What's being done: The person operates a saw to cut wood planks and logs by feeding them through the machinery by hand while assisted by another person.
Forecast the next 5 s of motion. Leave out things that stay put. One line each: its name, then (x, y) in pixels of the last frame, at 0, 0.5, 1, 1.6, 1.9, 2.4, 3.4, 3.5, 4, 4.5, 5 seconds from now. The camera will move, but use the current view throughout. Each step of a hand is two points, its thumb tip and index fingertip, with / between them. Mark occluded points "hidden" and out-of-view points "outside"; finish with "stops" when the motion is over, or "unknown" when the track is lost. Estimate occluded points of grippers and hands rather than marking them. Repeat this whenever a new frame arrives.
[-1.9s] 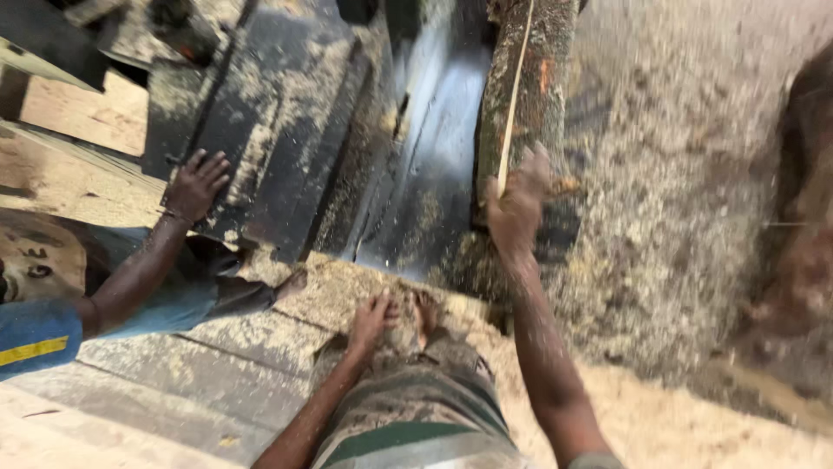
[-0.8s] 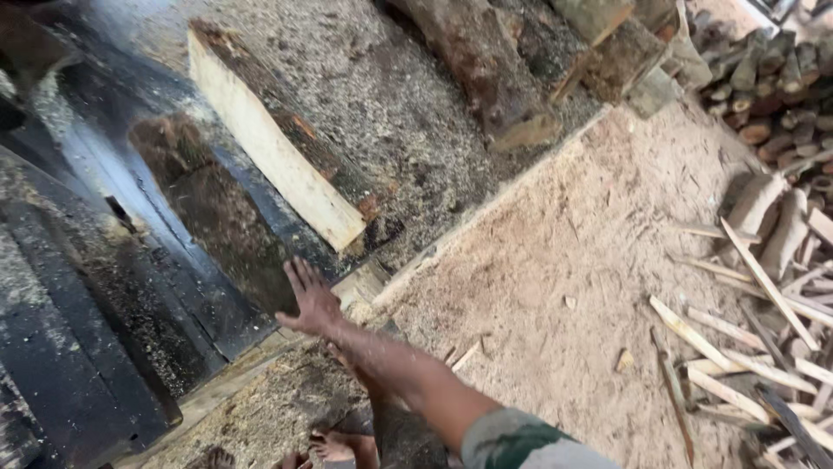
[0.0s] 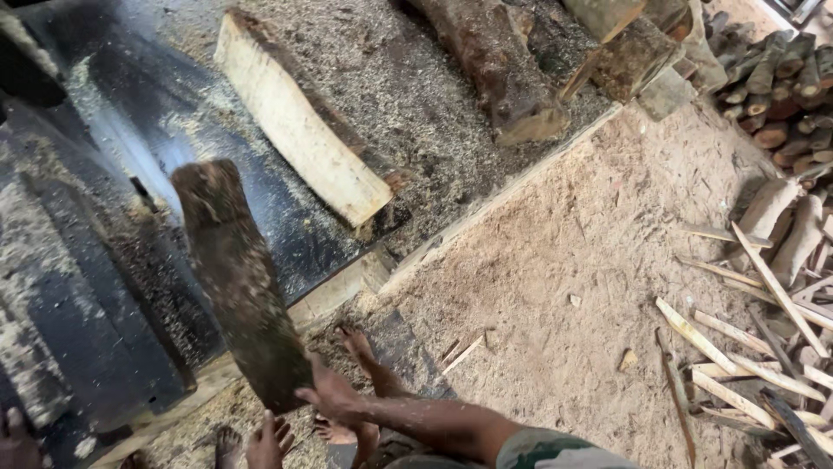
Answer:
dark bark-covered wood slab: (241, 287) (232, 280) (210, 278) (241, 292) (249, 293) (244, 297) (240, 302) (241, 299) (251, 298) (264, 298) (274, 315)
left hand: (271, 404)/(278, 416) (310, 377)/(319, 380) (298, 353)/(306, 359) (307, 384)/(314, 392) (305, 388)/(313, 396) (288, 383)/(297, 390) (291, 383)/(299, 388) (295, 380)/(298, 382) (300, 382)/(307, 382) (305, 384)/(309, 376) (326, 403)/(330, 396)
right hand: (298, 391)/(309, 357) (319, 369)/(322, 334) (311, 315)/(305, 304) (443, 280)/(374, 250) (318, 324)/(299, 295) (343, 368)/(340, 341) (340, 373)/(323, 331) (337, 372)/(322, 328) (349, 372)/(332, 334) (303, 359)/(307, 309) (322, 378)/(322, 327)

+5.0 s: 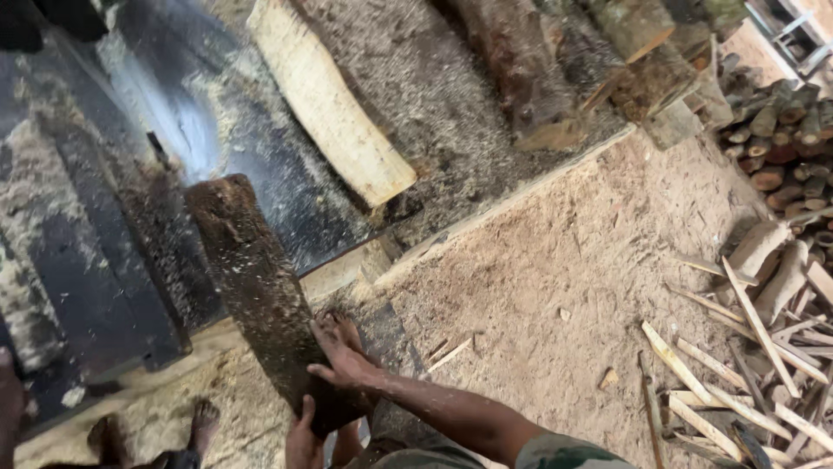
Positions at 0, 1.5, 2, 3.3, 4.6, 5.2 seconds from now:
dark bark-covered wood slab: (267, 300) (213, 215) (210, 225) hidden (205, 263) (185, 282)
dark metal saw guide bar: (130, 254) (130, 254) (130, 254) (67, 287) (84, 299) (84, 299)
left hand: (308, 393)/(313, 386) (278, 291)/(269, 307) (259, 312)/(247, 280) (198, 385)/(231, 354) (259, 350)/(270, 347) (232, 359)/(258, 365)
right hand: (307, 368)/(314, 317) (247, 239)/(255, 212) (298, 293)/(276, 264) (170, 312)/(176, 272) (207, 287)/(223, 244) (316, 215)/(320, 184)

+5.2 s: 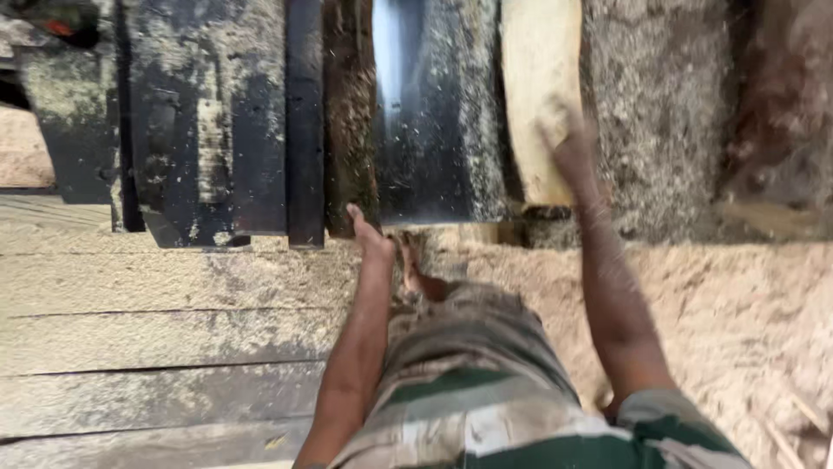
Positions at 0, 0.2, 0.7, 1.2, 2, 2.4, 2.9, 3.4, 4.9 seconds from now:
dark bark-covered wood slab: (351, 117) (352, 87) (363, 40) hidden hidden hidden hidden hidden hidden
half log with pale cut face: (544, 91) (544, 91) (544, 91) (498, 91) (439, 142) (433, 79) (434, 35) (435, 64) outside
left hand: (350, 209)/(359, 224) (343, 189)/(358, 198) (584, 117)/(548, 101) (456, 182)/(479, 198) (395, 242)/(405, 257) (455, 207)/(391, 173) (445, 121)/(384, 94) (388, 146)/(393, 140) (373, 222)/(382, 222)
right hand: (521, 139)/(540, 109) (574, 108)/(609, 82) (606, 47)/(595, 67) (485, 151)/(534, 146) (470, 204)/(482, 194) (451, 159)/(482, 151) (450, 74)/(468, 73) (470, 136)/(482, 117) outside

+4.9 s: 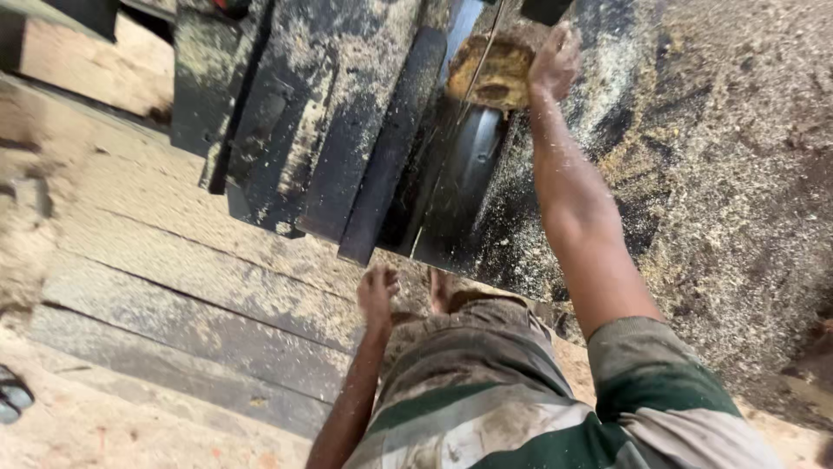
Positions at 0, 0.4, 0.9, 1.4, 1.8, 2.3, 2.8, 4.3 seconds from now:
half log with pale cut face: (497, 59) (524, 35) (524, 35) (525, 202) (422, 216) (400, 194) (389, 99) (424, 88)
dark metal saw guide bar: (393, 143) (380, 160) stops
left hand: (380, 263)/(388, 265) (356, 262)/(349, 255) (361, 301)/(322, 301) (433, 290)/(431, 298) (364, 299)/(386, 298) (346, 284)/(364, 277) (330, 232)/(320, 178) (344, 128)/(359, 119)
right hand: (575, 18)/(588, 24) (401, 189)/(422, 165) (431, 224)/(430, 207) (509, 227)/(563, 204) (388, 261)/(455, 239) (365, 229)/(434, 214) (373, 165)/(447, 164) (451, 146)/(454, 138)

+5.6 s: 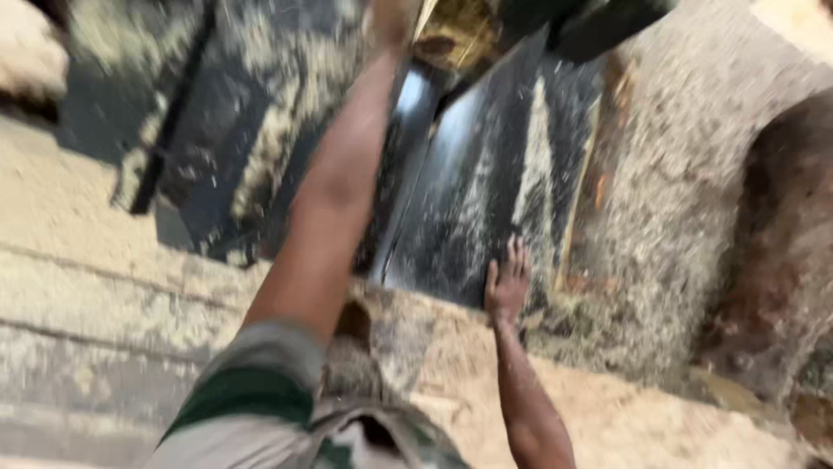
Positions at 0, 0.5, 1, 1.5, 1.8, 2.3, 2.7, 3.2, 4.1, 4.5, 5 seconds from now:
narrow bark strip with orange mark: (599, 176) (599, 176) (599, 176) (483, 329) (454, 343) (439, 272) (447, 235) (441, 196) (473, 164) (514, 166) (514, 166)
dark metal saw guide bar: (372, 179) (372, 179) (372, 179) (372, 179) (372, 179) (372, 179) (372, 179) (372, 179) (372, 179) (336, 305) (329, 334)
left hand: outside (304, 211)/(248, 162) (349, 382)/(331, 362) (420, 404)/(411, 394) (409, 417)/(409, 419) (403, 329)/(397, 327) (418, 313)/(384, 289) (409, 286)/(406, 252) (353, 381)/(343, 366) (298, 400)/(319, 389) (347, 449)/(341, 440)
right hand: (493, 261)/(512, 241) (478, 273)/(507, 250) (518, 272)/(565, 268) (426, 440)/(469, 397) outside/(454, 408) (405, 380)/(439, 326) (419, 326)/(454, 273) (450, 289)/(452, 253) (480, 185)/(498, 154) (335, 325)/(356, 286) (467, 293)/(509, 273)

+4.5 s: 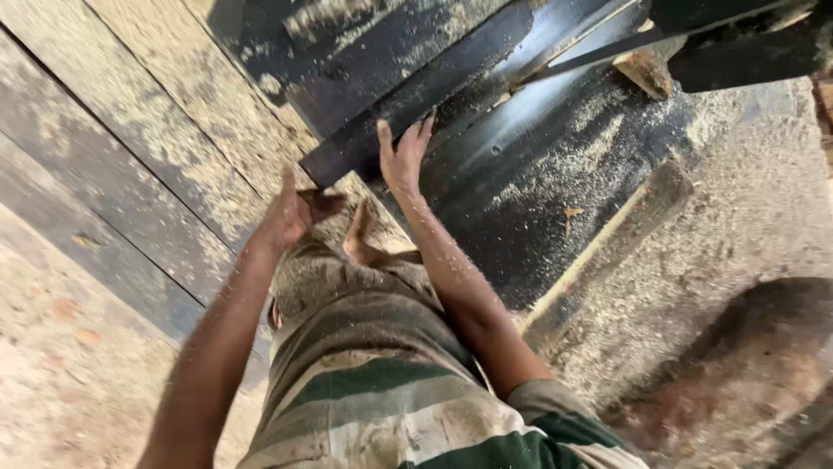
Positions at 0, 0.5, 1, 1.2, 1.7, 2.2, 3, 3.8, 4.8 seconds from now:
narrow bark strip with orange mark: (647, 65) (647, 65) (401, 173) (429, 141) (418, 121) (488, 92) hidden hidden hidden
narrow grey bark strip with pale edge: (614, 248) (614, 248) (614, 248) (614, 248) (614, 248) (614, 248) (437, 206) (458, 165) (492, 117)
left hand: (307, 171)/(319, 187) (300, 267)/(290, 263) (299, 234)/(311, 237) (337, 193)/(340, 207) (326, 183)/(317, 201) (443, 129)/(430, 148) (338, 287)/(334, 272) (366, 241)/(359, 230) (419, 188)/(398, 202)
right hand: (383, 129)/(420, 114) (507, 183)/(551, 186) (334, 206)/(379, 200) (377, 167)/(415, 164) (421, 211)/(436, 198) (492, 309)/(550, 313) (351, 289)/(384, 285) (382, 246)/(413, 244) (449, 175)/(471, 174)

